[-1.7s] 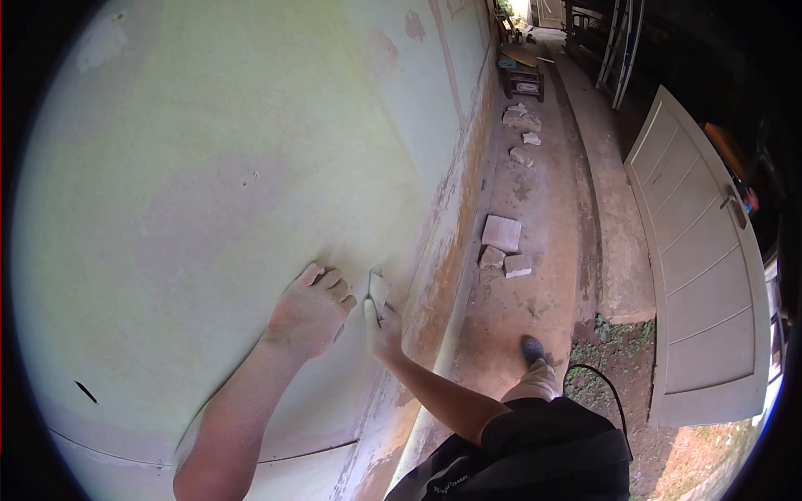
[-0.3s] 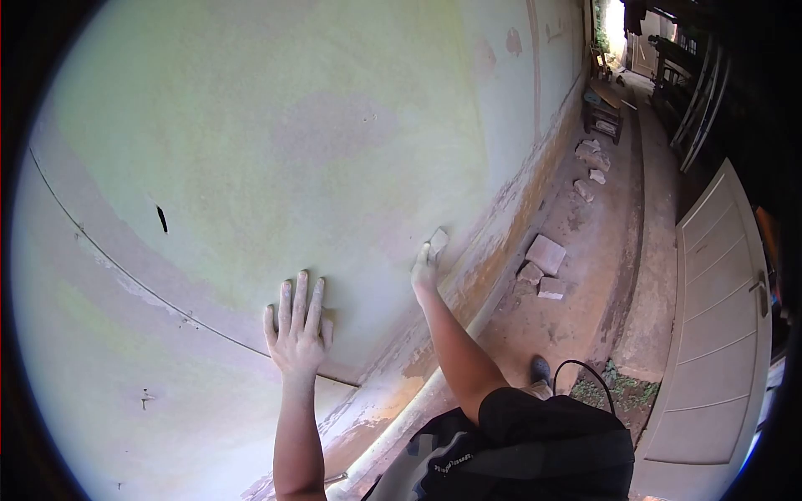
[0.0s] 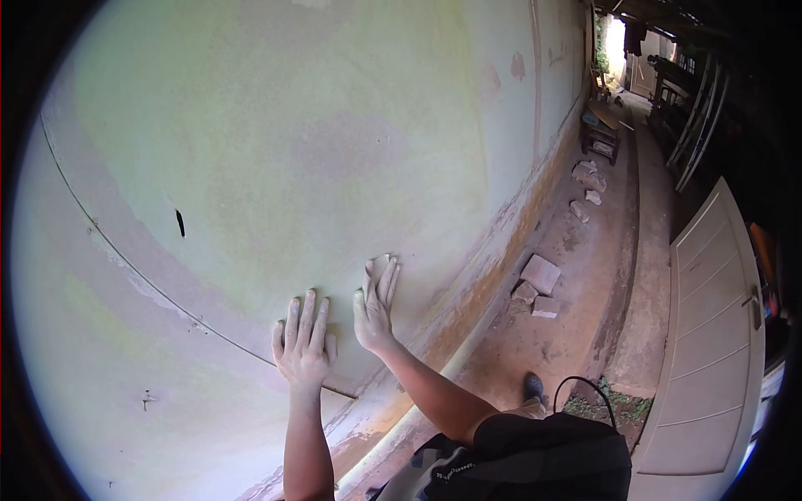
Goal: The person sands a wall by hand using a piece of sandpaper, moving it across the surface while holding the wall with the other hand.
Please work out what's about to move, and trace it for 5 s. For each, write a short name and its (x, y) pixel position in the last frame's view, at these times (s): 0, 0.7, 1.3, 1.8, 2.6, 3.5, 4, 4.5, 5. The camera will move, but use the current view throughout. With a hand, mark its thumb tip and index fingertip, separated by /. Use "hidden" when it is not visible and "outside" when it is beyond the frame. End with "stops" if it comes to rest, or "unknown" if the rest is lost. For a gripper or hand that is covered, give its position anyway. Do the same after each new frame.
small folded sandpaper piece: (383, 267) (406, 246) (411, 255) (391, 260) (427, 216) (397, 243) (383, 292) (373, 295) (407, 279)
left hand: (318, 331)/(322, 300) (325, 345)/(319, 309) (328, 344)/(320, 309) (327, 344)/(320, 308) (330, 344)/(320, 309) (314, 365)/(306, 336) (295, 347)/(283, 325) (293, 351)/(289, 334) (296, 345)/(277, 323)
right hand: (362, 289)/(377, 258) (385, 268)/(390, 241) (396, 269)/(398, 248) (381, 281)/(381, 259) (399, 240)/(402, 220) (377, 257)/(386, 229) (362, 309)/(375, 283) (352, 318)/(363, 289) (390, 290)/(404, 268)

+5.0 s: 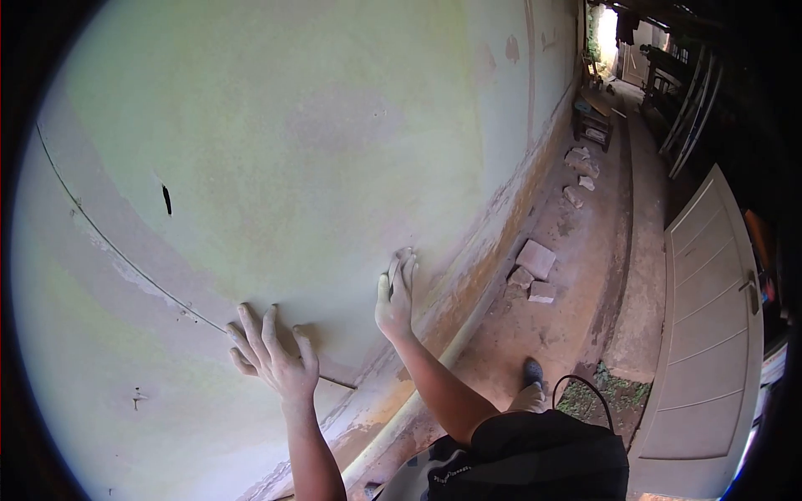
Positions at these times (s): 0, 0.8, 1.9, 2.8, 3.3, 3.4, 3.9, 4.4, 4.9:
small folded sandpaper piece: (405, 262) (431, 234) (438, 227) (427, 240) (421, 250) (433, 240) (426, 251) (417, 255) (414, 247)
left hand: (292, 333)/(271, 310) (295, 322)/(278, 300) (326, 307)/(328, 277) (325, 309)/(329, 281) stops
right hand: (388, 273)/(402, 250) (422, 241)/(426, 228) (431, 237)/(432, 224) (422, 256)/(423, 237) (414, 272)/(417, 247) (423, 262)/(427, 239) (416, 273)/(416, 264) (408, 275)/(408, 267) (409, 268)/(413, 246)

